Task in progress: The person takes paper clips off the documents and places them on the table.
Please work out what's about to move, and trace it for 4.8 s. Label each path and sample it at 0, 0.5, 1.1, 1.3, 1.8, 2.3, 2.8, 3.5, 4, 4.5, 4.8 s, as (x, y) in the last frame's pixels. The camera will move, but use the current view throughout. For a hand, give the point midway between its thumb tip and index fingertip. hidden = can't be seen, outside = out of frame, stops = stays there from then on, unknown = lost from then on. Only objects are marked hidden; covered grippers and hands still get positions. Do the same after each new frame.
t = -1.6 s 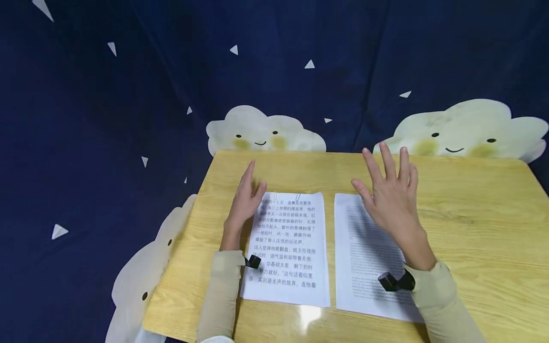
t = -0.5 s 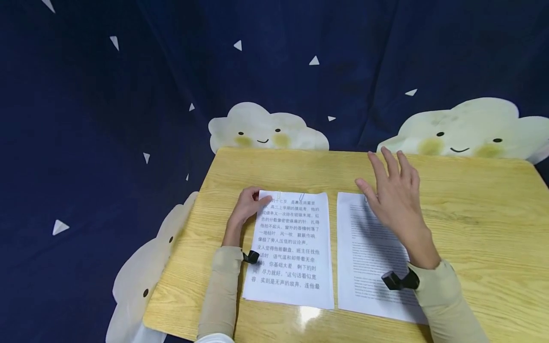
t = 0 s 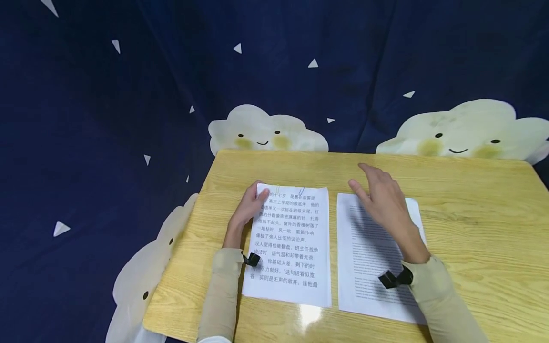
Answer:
document with large Chinese text: (290, 242) (296, 241) (305, 240) (305, 240) (310, 245) (314, 249) (318, 248) (323, 247) stops
blue paper clip: (301, 191) (309, 185) (317, 183) (318, 183) (328, 189) (333, 191) (336, 192) stops
yellow paper clip: (278, 190) (283, 184) (290, 182) (289, 182) (298, 185) (303, 187) (306, 187) stops
left hand: (272, 190) (277, 185) (284, 186) (285, 186) (293, 189) (298, 191) (300, 192) stops
right hand: (357, 173) (339, 189) (346, 190) (343, 186) (339, 186) (339, 189) (342, 190) (344, 186) stops

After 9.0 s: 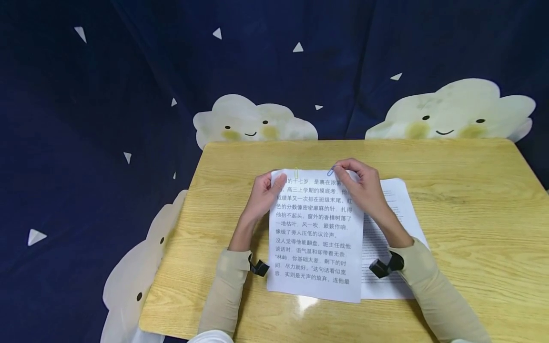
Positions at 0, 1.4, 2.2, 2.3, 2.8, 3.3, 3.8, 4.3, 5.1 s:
blue paper clip: (330, 171) (340, 167) (378, 152) (382, 151) (401, 147) (407, 151) (408, 163) (406, 168) (404, 172)
right hand: (336, 169) (346, 163) (383, 148) (387, 147) (405, 144) (412, 146) (412, 157) (411, 163) (408, 168)

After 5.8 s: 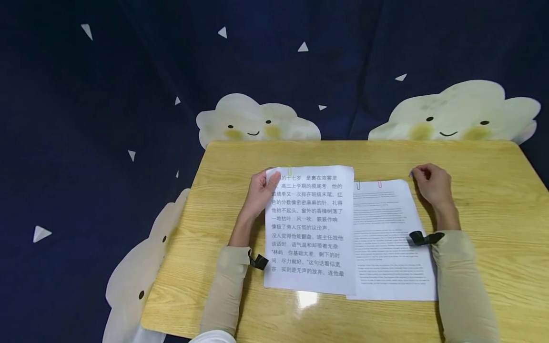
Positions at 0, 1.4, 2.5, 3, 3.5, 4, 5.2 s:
document with large Chinese text: (310, 228) (307, 227) (307, 231) (309, 234) (311, 236) stops
yellow paper clip: (290, 171) (287, 172) (290, 174) (292, 176) (295, 178) stops
left hand: (285, 175) (283, 174) (286, 177) (289, 178) (291, 179) (294, 180) (295, 181)
right hand: (417, 169) (419, 166) (419, 173) (428, 170) (433, 166) (442, 155) (384, 156)

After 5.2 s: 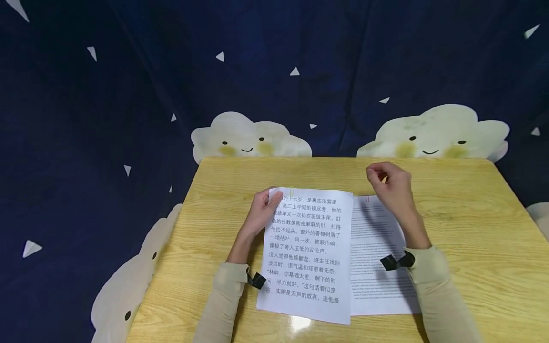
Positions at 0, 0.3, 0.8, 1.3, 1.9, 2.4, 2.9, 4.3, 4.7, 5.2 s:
document with large Chinese text: (307, 252) (307, 252) (307, 252) (308, 253) (311, 255) (313, 258) (314, 261) (316, 267) stops
yellow paper clip: (292, 192) (292, 193) (292, 193) (295, 193) (297, 194) (300, 195) (304, 198) (315, 202) stops
left hand: (288, 194) (288, 194) (288, 195) (291, 195) (293, 196) (297, 198) (301, 199) (310, 206) stops
right hand: (371, 170) (364, 172) (348, 180) (335, 191) (328, 197) (322, 199) stops

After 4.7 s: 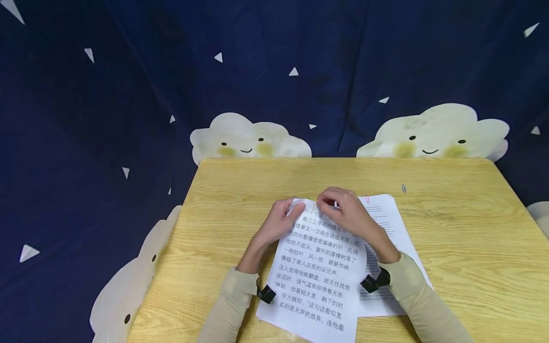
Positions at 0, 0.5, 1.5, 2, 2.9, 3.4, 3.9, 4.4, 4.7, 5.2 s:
document with large Chinese text: (317, 269) (317, 269) (317, 268) (315, 268) (314, 267) (314, 266) (309, 260) (304, 255) (296, 247) (285, 238)
yellow paper clip: (317, 204) (317, 203) (317, 202) (318, 201) (315, 200) (319, 197) (325, 193) (328, 190) (338, 185) (359, 179)
left hand: (311, 208) (311, 207) (311, 207) (310, 206) (309, 206) (307, 205) (298, 198) (289, 195) (276, 190) (262, 188)
right hand: (320, 204) (320, 203) (320, 202) (321, 199) (319, 201) (322, 198) (328, 195) (332, 192) (341, 186) (362, 176)

